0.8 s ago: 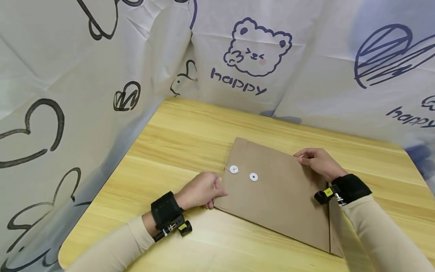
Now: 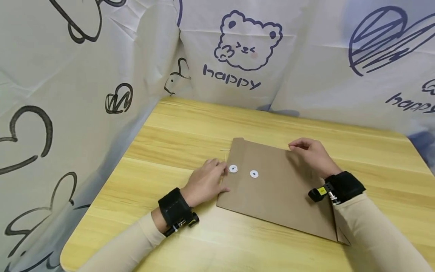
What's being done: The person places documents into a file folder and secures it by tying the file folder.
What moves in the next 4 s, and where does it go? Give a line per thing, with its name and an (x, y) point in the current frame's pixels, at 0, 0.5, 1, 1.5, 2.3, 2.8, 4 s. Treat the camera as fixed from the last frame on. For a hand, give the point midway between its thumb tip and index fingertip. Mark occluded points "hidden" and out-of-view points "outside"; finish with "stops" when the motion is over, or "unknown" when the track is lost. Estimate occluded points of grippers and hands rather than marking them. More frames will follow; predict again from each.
thin white closure string: hidden hidden hidden hidden (240, 168) (258, 167) (266, 177)
left hand: (227, 183) (239, 175) (236, 171) (235, 172) (234, 170) (235, 168) (242, 180)
right hand: (288, 146) (259, 155) (228, 171) (227, 173) (243, 172) (272, 166) (276, 182)

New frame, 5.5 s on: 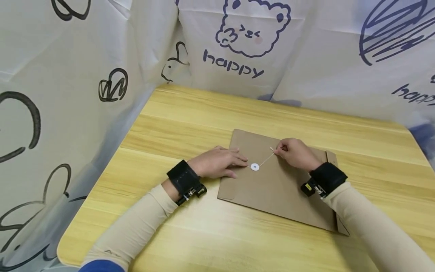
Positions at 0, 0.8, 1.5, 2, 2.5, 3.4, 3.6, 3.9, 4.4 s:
thin white closure string: (266, 159) (251, 153) (238, 144) (241, 143) (238, 147) (230, 159) (230, 159) (231, 159) (232, 163)
left hand: (242, 171) (240, 172) (238, 167) (236, 153) (235, 151) (224, 159) (223, 159) (223, 159) (225, 168)
right hand: (275, 153) (244, 143) (239, 140) (237, 173) stops

